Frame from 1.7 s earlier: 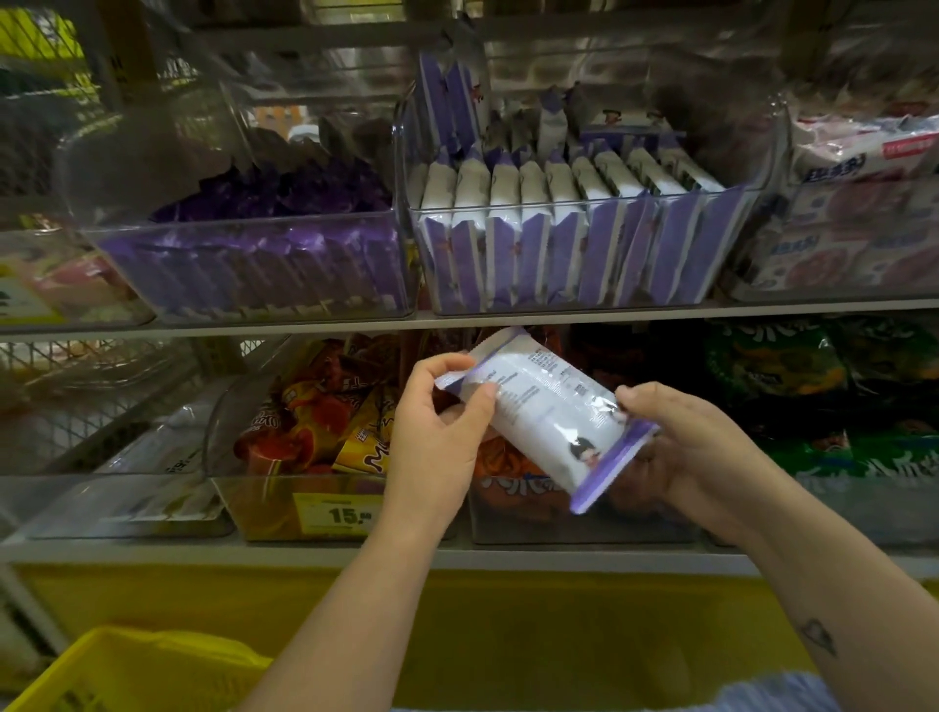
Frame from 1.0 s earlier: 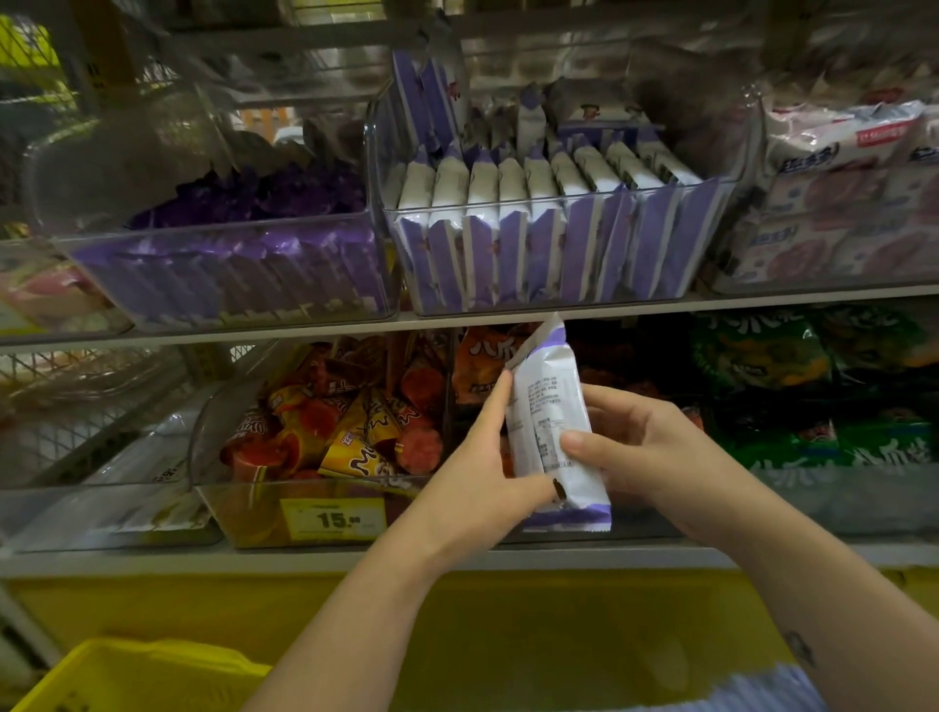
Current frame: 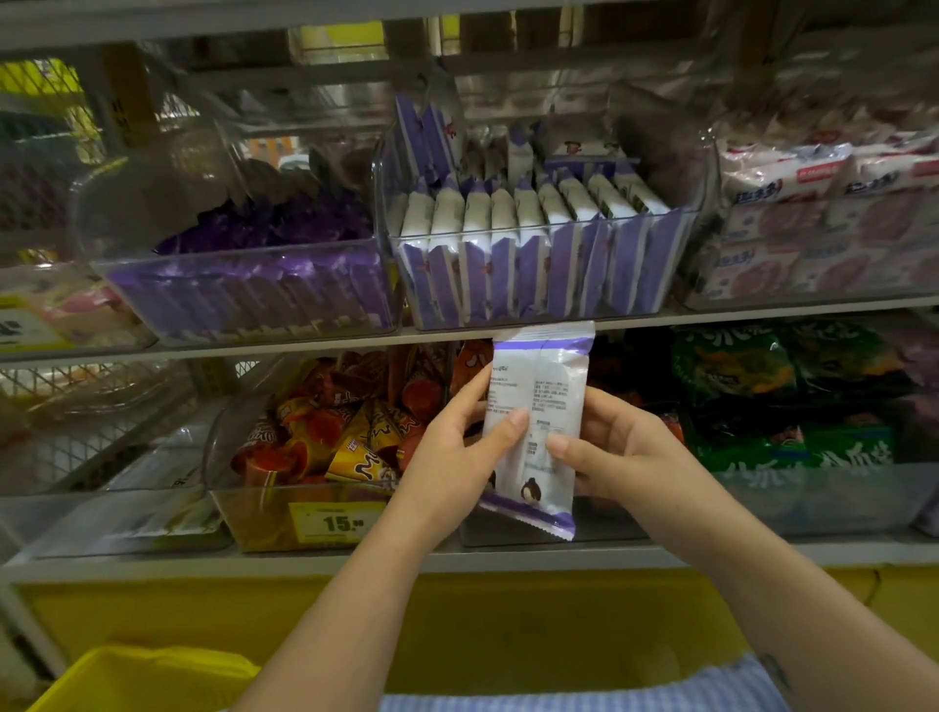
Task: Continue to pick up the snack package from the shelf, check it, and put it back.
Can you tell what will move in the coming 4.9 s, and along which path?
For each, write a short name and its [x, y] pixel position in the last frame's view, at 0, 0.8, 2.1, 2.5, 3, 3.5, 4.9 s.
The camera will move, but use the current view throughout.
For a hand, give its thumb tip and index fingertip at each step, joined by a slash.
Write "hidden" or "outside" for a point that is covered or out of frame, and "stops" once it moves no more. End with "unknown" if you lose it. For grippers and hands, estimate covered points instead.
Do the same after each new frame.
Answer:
white and purple seaweed roll packet: [536, 426] [459, 120] [499, 132] [479, 92] [474, 96] [470, 85] [470, 148]
white and purple seaweed roll packet: [581, 144] hidden hidden hidden [559, 137] [562, 108] [551, 428]
left hand: [530, 406]/[519, 348] [458, 109]/[451, 57] [504, 91]/[500, 87] [489, 71]/[488, 68] [486, 137]/[497, 111] [482, 133]/[493, 96] [525, 376]/[537, 375]
right hand: [542, 440]/[533, 381] [540, 130]/[528, 149] [547, 143]/[530, 149] [546, 141]/[524, 147] [545, 165]/[537, 129] [555, 142]/[550, 109] [567, 379]/[544, 371]

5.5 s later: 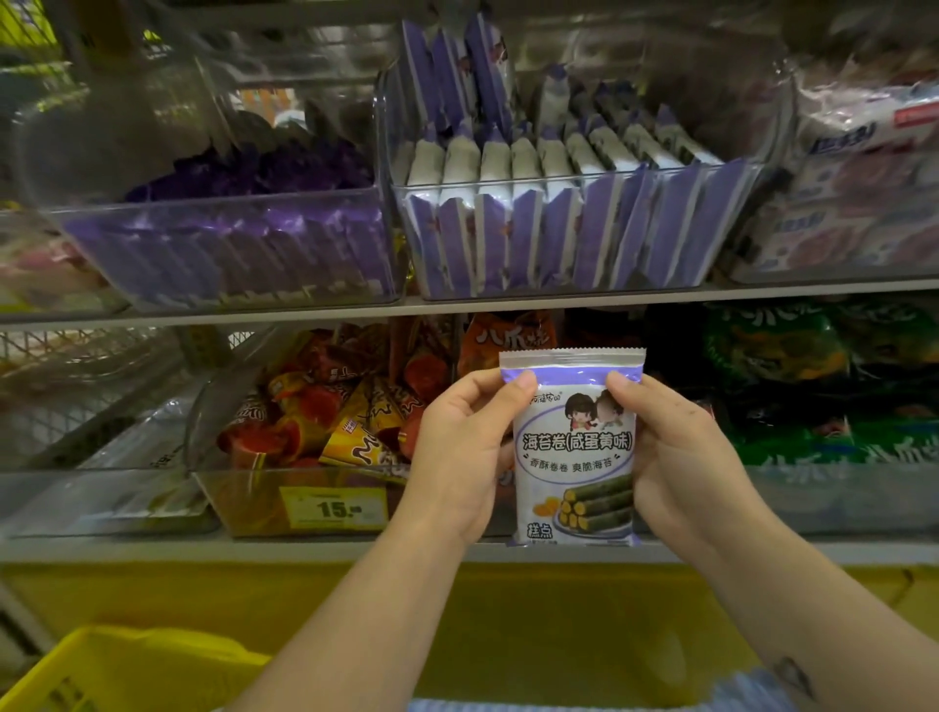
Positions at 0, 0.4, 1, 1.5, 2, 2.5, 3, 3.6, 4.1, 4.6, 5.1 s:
white and purple seaweed roll packet: [574, 446] [564, 453] [555, 449] [570, 447] [576, 413] [573, 423] [546, 423] [519, 396] [529, 411] [542, 434] [551, 390]
left hand: [536, 379]/[539, 380] [510, 372]/[524, 393] [499, 372]/[530, 378] [527, 437]/[552, 396] [556, 403]/[562, 380] [551, 434]/[579, 360] [531, 418]/[529, 346] [470, 398]/[469, 351] [475, 369]/[479, 359] [491, 396]/[493, 365] [539, 386]/[495, 333]
right hand: [601, 384]/[567, 376] [611, 369]/[559, 383] [590, 409]/[543, 445] [600, 406]/[538, 427] [604, 402]/[570, 401] [600, 427]/[577, 373] [559, 447]/[568, 398] [603, 416]/[611, 418] [623, 393]/[599, 403] [612, 397]/[542, 416] [601, 394]/[547, 379]

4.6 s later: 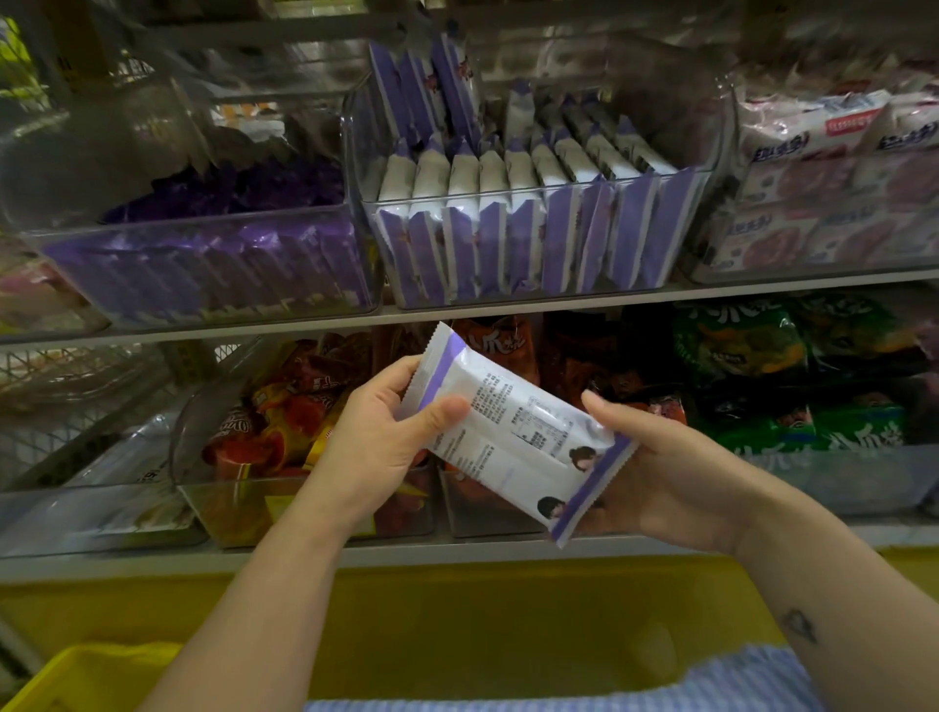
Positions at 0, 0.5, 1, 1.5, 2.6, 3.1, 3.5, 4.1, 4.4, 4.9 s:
white and purple seaweed roll packet: [514, 435] [522, 391] [521, 389] [519, 390] [514, 200] [477, 103] [485, 143] [489, 144] [507, 160] [478, 81]
left hand: [464, 399]/[466, 370] [511, 388]/[466, 339] [571, 449]/[476, 341] [486, 398]/[504, 388] [530, 211]/[491, 104] [514, 34]/outside [505, 45]/[491, 19] [502, 104]/[500, 51] [525, 98]/[553, 51] [522, 85]/[535, 81]
right hand: [576, 396]/[514, 417] [567, 394]/[518, 381] [540, 418]/[503, 371] [549, 423]/[500, 379] [517, 268]/[544, 115] [490, 87]/[493, 53] [497, 110]/[489, 55] [533, 152]/[514, 114] [542, 141]/[530, 128] [529, 132]/[557, 117]

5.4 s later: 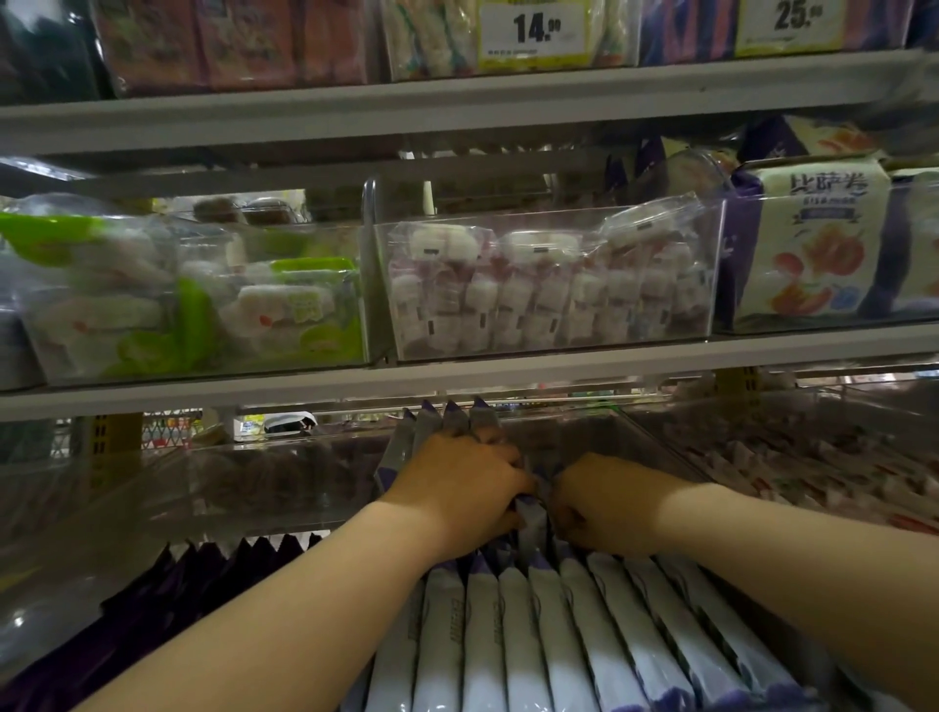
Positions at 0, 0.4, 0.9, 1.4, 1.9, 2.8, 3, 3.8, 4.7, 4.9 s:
white and purple seaweed roll packet: [484, 426] [487, 425] [512, 461] [509, 448] stops
white and purple seaweed roll packet: hidden [566, 484] [639, 506] outside outside outside outside outside outside outside
left hand: [526, 506]/[534, 475] [530, 500]/[543, 480] [533, 474]/[547, 459] [621, 687]/[617, 657] outside outside outside outside outside outside
right hand: [562, 522]/[587, 537] [571, 437]/[571, 440] [694, 468]/[691, 474] outside outside outside outside outside outside outside

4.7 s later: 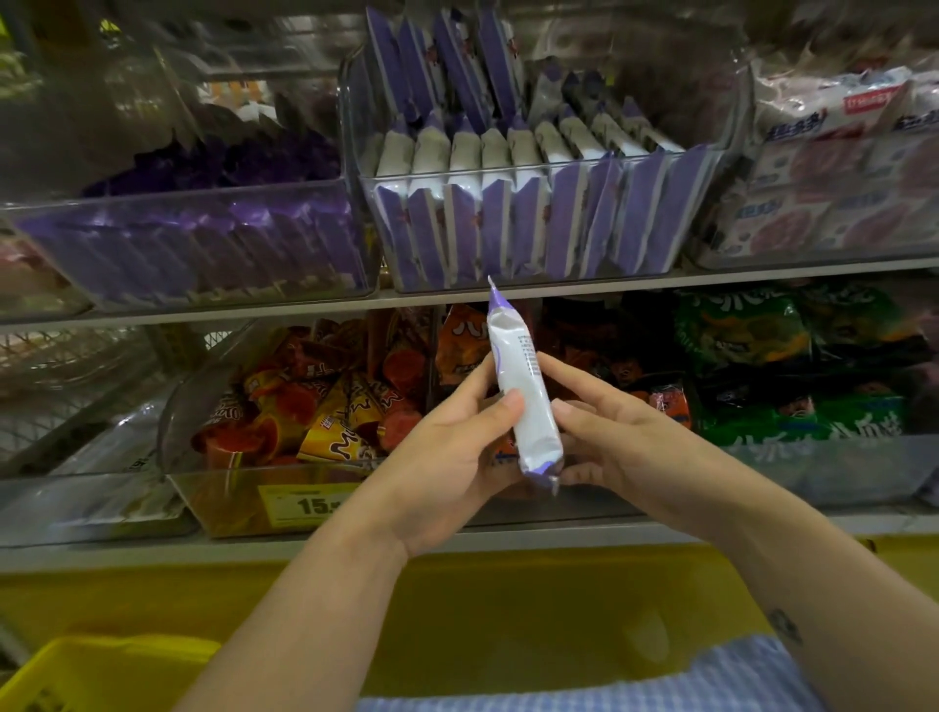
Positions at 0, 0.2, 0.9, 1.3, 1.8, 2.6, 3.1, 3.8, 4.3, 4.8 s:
white and purple seaweed roll packet: [524, 388] [532, 396] [520, 418] [498, 379] [507, 398] [561, 416] [550, 403] [541, 404] [529, 429] [522, 403]
left hand: [530, 396]/[530, 343] [521, 418]/[532, 348] [513, 427]/[519, 367] [454, 391]/[454, 346] [447, 362]/[437, 323] [527, 395]/[502, 386] [547, 453]/[518, 406] [496, 389]/[482, 398] [477, 358]/[480, 397] [495, 367]/[499, 390]
right hand: [547, 407]/[526, 342] [538, 430]/[539, 341] [521, 458]/[513, 400] [592, 405]/[591, 383] [597, 383]/[590, 385] [569, 378]/[532, 401] [546, 382]/[544, 389] [541, 417]/[529, 397] [514, 447]/[509, 424] [523, 405]/[510, 389]

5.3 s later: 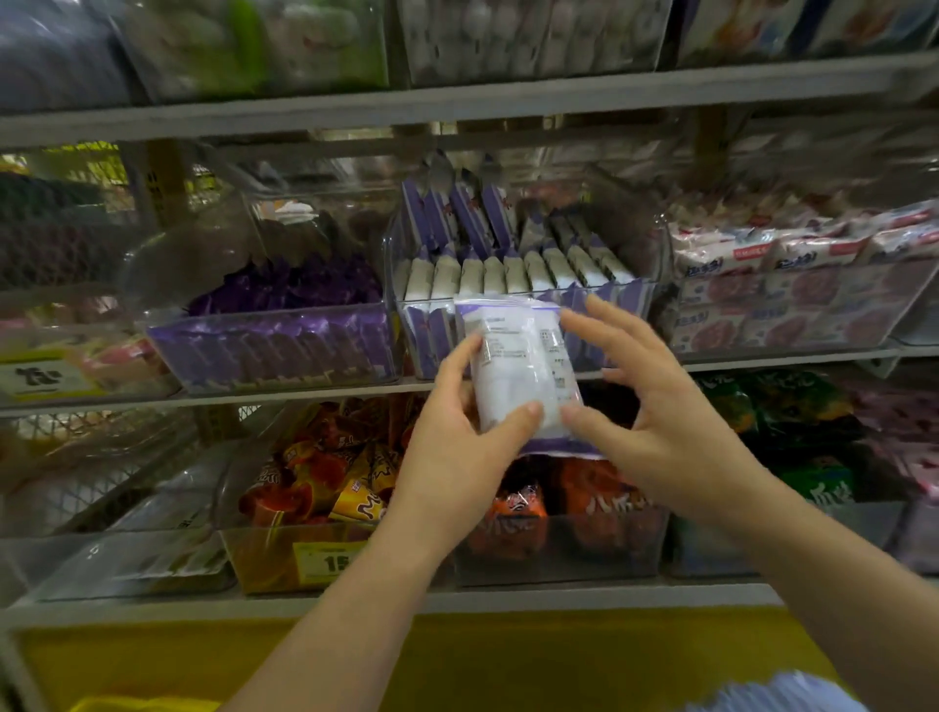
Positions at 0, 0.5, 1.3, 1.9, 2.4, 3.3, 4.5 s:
white and purple seaweed roll packet: [471, 216] [471, 216] [475, 244] [473, 237] [471, 231] [477, 235] hidden
white and purple seaweed roll packet: [499, 211] [499, 211] [498, 232] [493, 213] [479, 204] [478, 199] [467, 186]
white and purple seaweed roll packet: [521, 373] [577, 175] [547, 180] [522, 184] [512, 203] [522, 192] [538, 195]
left hand: [540, 403]/[491, 324] [582, 234]/[557, 149] [478, 201]/[512, 191] [472, 188]/[489, 163] [448, 182]/[465, 156] [475, 200]/[469, 154] [489, 235]/[500, 239]
right hand: [551, 403]/[553, 303] [560, 235]/[549, 150] [533, 168]/[536, 170] [507, 166]/[516, 169] [496, 192]/[507, 195] [516, 170]/[521, 195] [527, 173]/[549, 195]

